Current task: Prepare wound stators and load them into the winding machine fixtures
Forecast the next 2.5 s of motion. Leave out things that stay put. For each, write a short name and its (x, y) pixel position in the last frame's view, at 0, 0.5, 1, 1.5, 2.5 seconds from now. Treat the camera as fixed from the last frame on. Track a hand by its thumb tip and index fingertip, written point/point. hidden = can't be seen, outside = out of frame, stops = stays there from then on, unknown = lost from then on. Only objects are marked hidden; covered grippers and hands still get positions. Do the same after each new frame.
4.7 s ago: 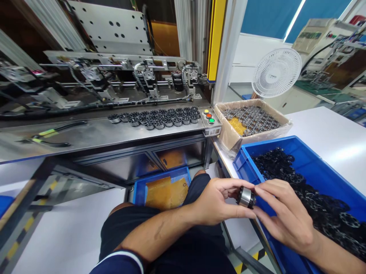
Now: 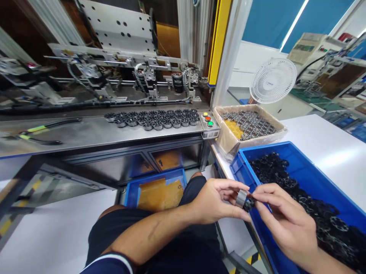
silver stator core: (241, 199) (241, 202) (236, 197) (234, 188) (241, 201)
black plastic end cap: (249, 202) (246, 204) (240, 203) (232, 192) (235, 200)
left hand: (251, 232)/(250, 193) (250, 236)/(247, 194) (244, 216)/(246, 189) (237, 196)/(241, 186) (249, 229)/(251, 194)
right hand: (258, 205)/(251, 202) (254, 209)/(247, 197) (250, 210)/(243, 198) (264, 173)/(257, 171) (247, 210)/(246, 213)

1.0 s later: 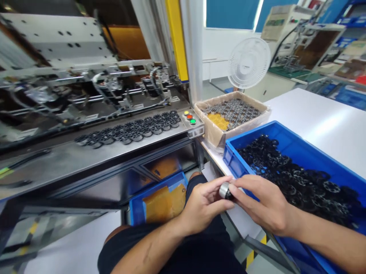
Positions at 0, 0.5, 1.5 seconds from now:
silver stator core: (225, 190) (223, 181) (230, 193)
black plastic end cap: (229, 195) (222, 186) (224, 193)
left hand: (235, 207)/(234, 179) (228, 188)/(230, 177) (240, 219)/(238, 183)
right hand: (241, 199)/(229, 190) (255, 157)/(248, 157) (237, 200)/(236, 204)

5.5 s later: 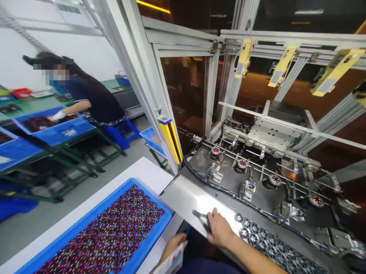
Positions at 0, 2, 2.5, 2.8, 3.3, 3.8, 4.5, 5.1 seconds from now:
green and black cutting pliers: (203, 220) (229, 174) (235, 175) (235, 175) (270, 198) (271, 196) (316, 225) (315, 222)
right hand: (206, 233)/(206, 218) (224, 175)/(224, 169) (235, 170)/(232, 171) (235, 168)/(232, 170) (272, 199)/(268, 194) (275, 196)/(271, 194) (322, 230)/(310, 215) (323, 221)/(313, 216)

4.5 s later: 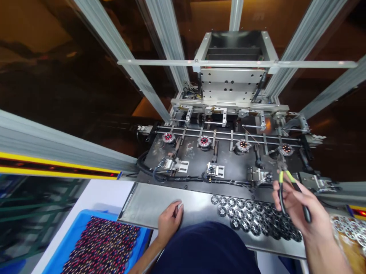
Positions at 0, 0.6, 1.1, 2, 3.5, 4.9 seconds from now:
green and black cutting pliers: (287, 180) (289, 171) (265, 212) (190, 206) stops
red wire-wound stator: (169, 138) (169, 138) (169, 138) (169, 138) hidden (167, 192)
left hand: (182, 207)/(182, 203) (183, 208)/(182, 204) (185, 211)/(184, 208) (157, 200)/(158, 198) unknown
right hand: (291, 192)/(279, 176) (294, 172)/(285, 169) (268, 227)/(257, 199) (207, 181)/(205, 172) (198, 141)/(200, 141) (290, 155)/(284, 148)

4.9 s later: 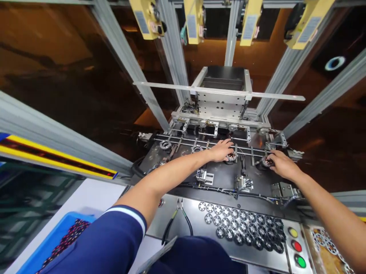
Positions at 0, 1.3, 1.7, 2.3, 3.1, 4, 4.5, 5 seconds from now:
copper wire-wound stator: (230, 154) (223, 163) (139, 209) (142, 210) stops
copper wire-wound stator: (269, 161) (269, 160) (233, 174) (156, 212) stops
black-capped unwound stator: hidden hidden (189, 210) (194, 215) (174, 228) (147, 248) (159, 142) (166, 143)
black-capped unwound stator: hidden hidden hidden hidden hidden hidden (189, 216) (190, 208)
left hand: (226, 160)/(232, 153) (221, 170)/(224, 169) (141, 215)/(144, 212) (128, 230)/(132, 223) (159, 235)/(175, 215) (130, 271)/(153, 236) (175, 215)/(178, 207) (193, 223)/(193, 220)
right hand: (272, 167)/(267, 160) (266, 161)/(268, 160) (232, 185)/(230, 180) (184, 215)/(185, 208) (165, 239)/(161, 230) (141, 259)/(140, 271) (158, 143)/(160, 144) (162, 145)/(163, 142)

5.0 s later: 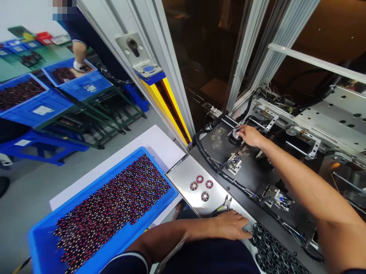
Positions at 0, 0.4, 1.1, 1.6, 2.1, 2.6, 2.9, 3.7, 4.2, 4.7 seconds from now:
black-capped unwound stator: (249, 228) (250, 228) (246, 227) outside outside (275, 159) (271, 158) stops
black-capped unwound stator: hidden hidden hidden hidden hidden (258, 228) (258, 228) (258, 231) (253, 235) outside
left hand: (243, 239)/(248, 241) (245, 235)/(244, 239) (248, 234)/(246, 225) outside/(261, 265) outside (249, 242)/(259, 241) (249, 236)/(255, 236) (258, 239)/(259, 232) (256, 263)/(253, 228) outside
right hand: (234, 134)/(234, 131) (233, 135)/(235, 132) (251, 148)/(245, 133) outside outside (274, 159)/(274, 164) (270, 161)/(269, 160) (266, 159)/(268, 157) (281, 172)/(275, 164) outside

